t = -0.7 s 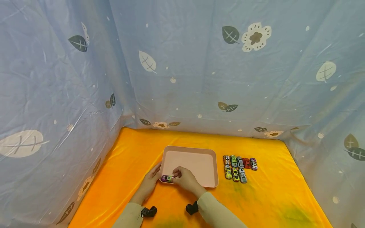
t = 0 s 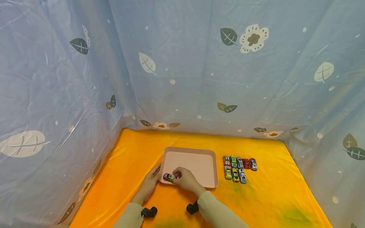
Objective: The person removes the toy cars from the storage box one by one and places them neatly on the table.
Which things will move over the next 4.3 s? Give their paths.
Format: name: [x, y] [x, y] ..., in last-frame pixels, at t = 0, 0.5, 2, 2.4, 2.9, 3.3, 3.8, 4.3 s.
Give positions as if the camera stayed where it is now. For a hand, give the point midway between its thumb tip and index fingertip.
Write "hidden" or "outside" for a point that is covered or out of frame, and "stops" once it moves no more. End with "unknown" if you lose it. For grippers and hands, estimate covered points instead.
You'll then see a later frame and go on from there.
purple and green toy car: [169, 177] [180, 172] [239, 167] [252, 171] [249, 175] [249, 175] [248, 175] hidden
right hand: [173, 179] [184, 174] [243, 171] [256, 175] [253, 178] [252, 178] [252, 177] [246, 168]

